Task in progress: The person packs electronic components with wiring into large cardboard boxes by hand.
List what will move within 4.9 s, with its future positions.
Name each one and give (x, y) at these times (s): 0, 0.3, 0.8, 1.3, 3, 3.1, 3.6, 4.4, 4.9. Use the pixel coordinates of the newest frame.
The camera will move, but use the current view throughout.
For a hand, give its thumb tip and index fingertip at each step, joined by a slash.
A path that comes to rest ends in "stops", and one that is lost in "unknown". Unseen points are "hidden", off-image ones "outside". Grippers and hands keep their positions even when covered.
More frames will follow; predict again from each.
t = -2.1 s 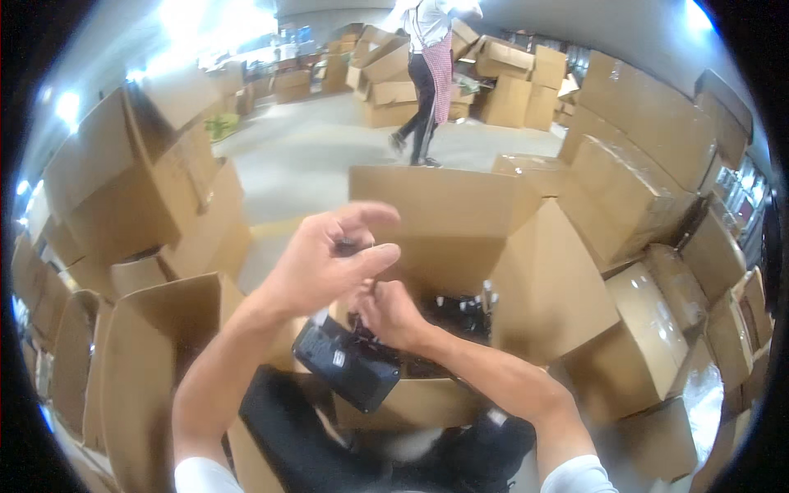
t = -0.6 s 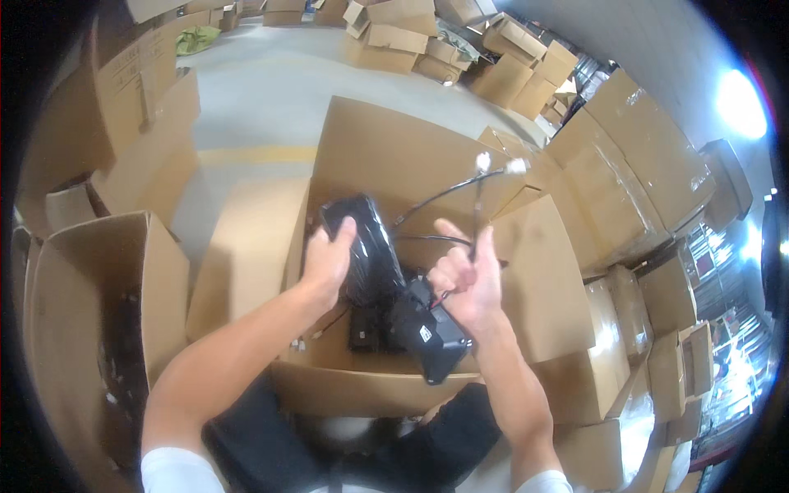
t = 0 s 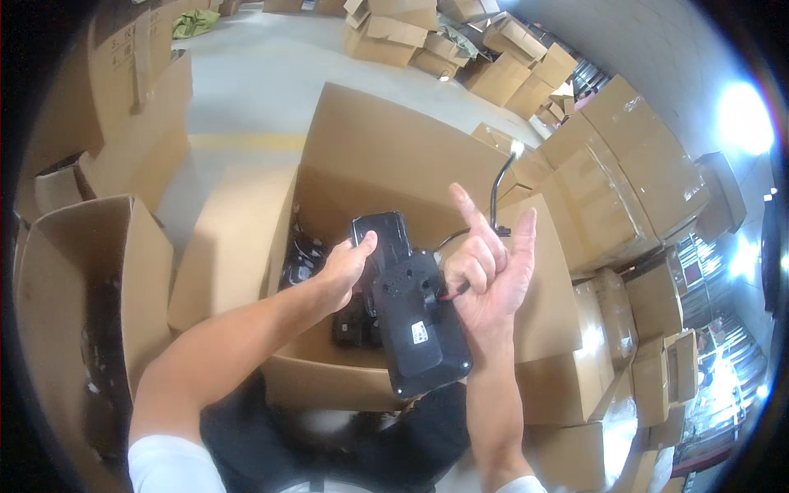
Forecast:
black display unit with cable: (419, 325) (424, 285) (396, 254) (381, 241) (308, 319) (305, 319) (307, 321) hidden hidden
left hand: (371, 233)/(378, 247) (374, 238)/(402, 249) (359, 227)/(379, 233) (391, 244)/(380, 233) (307, 313)/(307, 311) (305, 312)/(304, 312) (307, 311)/(298, 312) (84, 270)/(86, 281) (148, 400)/(136, 388)
right hand: (529, 211)/(464, 188) (508, 211)/(486, 207) (425, 233)/(439, 216) (409, 239)/(423, 225) (364, 306)/(360, 307) (368, 307)/(364, 308) (371, 304)/(369, 305) (328, 354)/(325, 343) (313, 383)/(303, 362)

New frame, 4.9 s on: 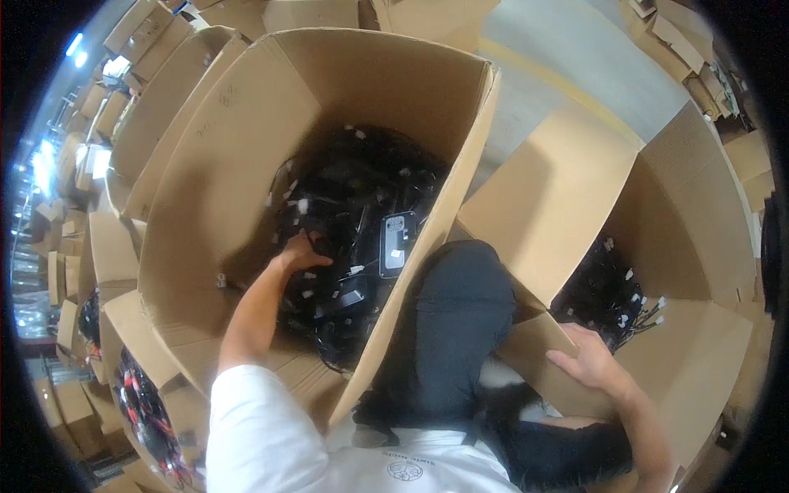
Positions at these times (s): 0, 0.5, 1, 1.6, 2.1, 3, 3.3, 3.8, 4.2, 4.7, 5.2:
black display unit with cable: hidden (328, 254) (291, 192) (647, 342) (628, 246) (673, 302) (681, 303) (682, 307) (688, 287) (577, 259) (529, 235)
black display unit with cable: hidden hidden hidden (675, 292) (722, 329) hidden hidden hidden hidden hidden hidden
left hand: (334, 256)/(322, 236) (337, 251)/(321, 257) (269, 135)/(262, 150) (742, 164)/(699, 194) (651, 176)/(628, 202) (687, 296)/(675, 266) (698, 283)/(684, 254) (686, 278)/(670, 262) (682, 310)/(668, 282) (583, 263)/(564, 259) (525, 254)/(505, 244)
right hand: (553, 357)/(554, 332) (552, 351)/(555, 329) (550, 349)/(553, 327) (642, 326)/(663, 273) (717, 328)/(724, 322) (695, 316)/(721, 310) (710, 309)/(694, 296) (720, 303)/(707, 299) (723, 303)/(704, 280) (606, 307)/(605, 305) (572, 285)/(567, 276)

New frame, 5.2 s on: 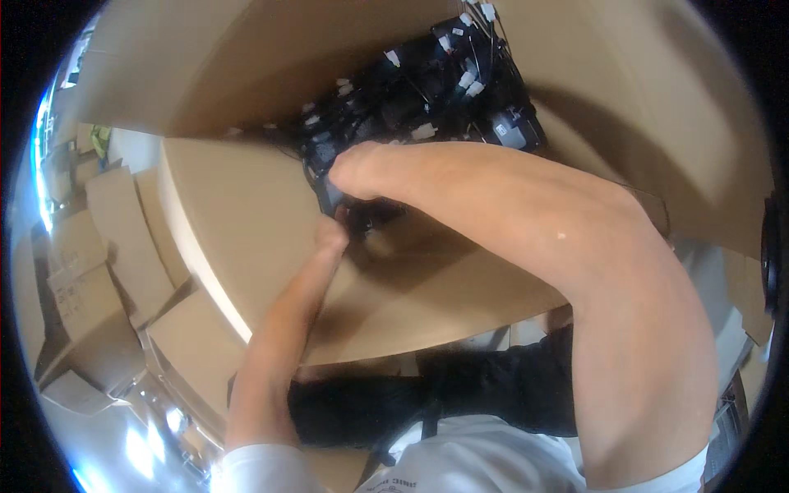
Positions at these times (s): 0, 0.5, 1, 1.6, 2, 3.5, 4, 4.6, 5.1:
black display unit with cable: (330, 185) (335, 208) (353, 188) (291, 262) hidden hidden hidden hidden hidden
pair of black display units with cables: hidden hidden hidden hidden hidden (318, 349) (242, 417) (193, 448) (145, 412)
left hand: (345, 204)/(334, 218) (368, 228)/(343, 207) (363, 228)/(333, 209) (243, 218)/(240, 220) (225, 387)/(249, 387) (329, 348)/(331, 350) (219, 418)/(223, 418) (159, 472)/(159, 461) (97, 425)/(94, 413)
right hand: (363, 191)/(356, 186) (362, 199)/(356, 196) (355, 155)/(354, 151) (388, 196)/(382, 176) (365, 349)/(350, 319) (358, 350)/(343, 324) (354, 346)/(350, 316) (312, 371)/(279, 336) (166, 449)/(162, 369)

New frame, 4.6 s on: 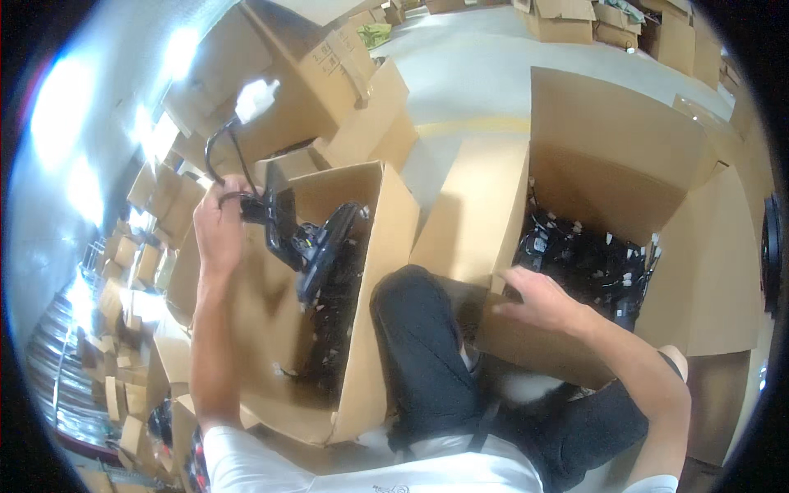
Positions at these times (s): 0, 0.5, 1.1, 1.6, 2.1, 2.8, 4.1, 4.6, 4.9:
pair of black display units with cables: (302, 234) (458, 174) (566, 216) (563, 211) (578, 221) (609, 220) (541, 303) (537, 320) (536, 325)
left hand: (232, 184)/(245, 185) (390, 94)/(411, 97) (552, 197)/(565, 205) (555, 191)/(564, 205) (576, 202)/(562, 195) (583, 236)/(602, 210) (534, 254)/(548, 222) (531, 260)/(545, 228) (533, 263)/(546, 231)
right hand: (500, 311)/(502, 277) (521, 205)/(480, 192) (590, 215)/(601, 192) (577, 240)/(594, 190) (602, 206)/(605, 191) (639, 181)/(617, 195) (543, 309)/(550, 294) (528, 317)/(533, 318) (522, 326)/(535, 318)

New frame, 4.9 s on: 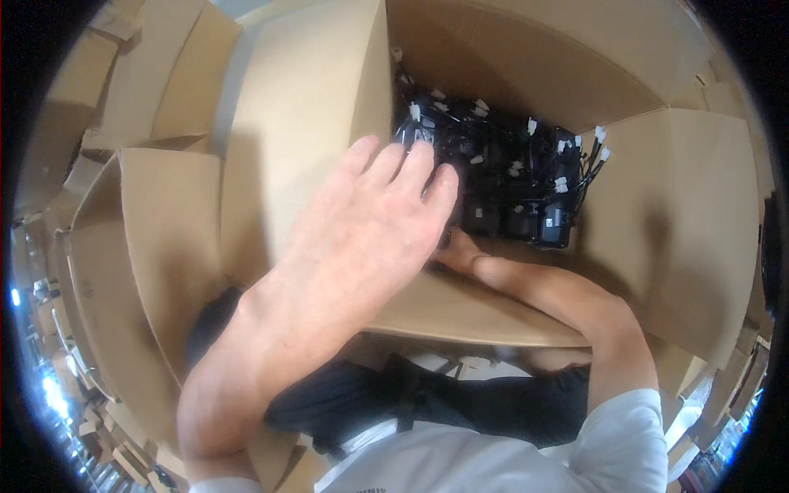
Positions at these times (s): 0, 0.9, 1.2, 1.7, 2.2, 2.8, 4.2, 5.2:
pair of black display units with cables: hidden hidden hidden hidden (227, 359) (252, 365) hidden (625, 148)
left hand: (417, 240)/(439, 173) (383, 246)/(366, 205) (175, 297)/(173, 296) (260, 375)/(259, 358) (224, 372)/(218, 355) (269, 382)/(246, 364) unknown
right hand: (423, 254)/(439, 231) (447, 264)/(452, 259) (456, 301)/(457, 287) (459, 300)/(461, 285) (454, 294)/(464, 287) (461, 292)/(465, 292) (327, 395)/(312, 145) (626, 184)/(616, 160)

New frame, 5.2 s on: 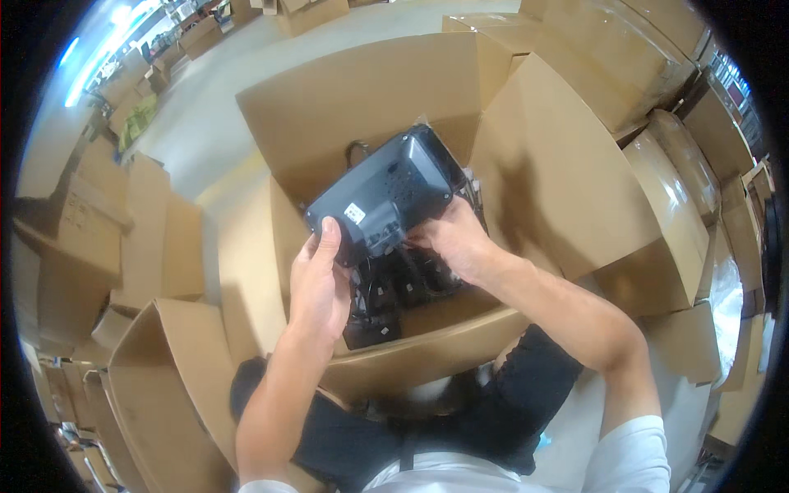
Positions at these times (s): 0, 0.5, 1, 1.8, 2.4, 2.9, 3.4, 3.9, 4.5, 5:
pair of black display units with cables: (385, 197) (365, 247) (350, 242) (381, 256) (400, 268) (437, 302) (431, 317) (444, 306) hidden hidden
left hand: (324, 215)/(339, 212) (328, 245)/(322, 225) (286, 229)/(295, 221) (314, 242)/(342, 238) (369, 294)/(380, 273) (342, 287)/(346, 257) (344, 306)/(345, 266) (348, 302)/(349, 272) (330, 287)/(326, 276) (251, 440)/(250, 445)
right hand: (401, 213)/(395, 205) (395, 216)/(395, 215) (392, 210)/(388, 196) (424, 164)/(427, 214) (403, 198)/(395, 222) (434, 288)/(451, 282) (436, 314)/(451, 298) (443, 319)/(450, 292) (375, 321)/(382, 318) (376, 369)/(363, 349)

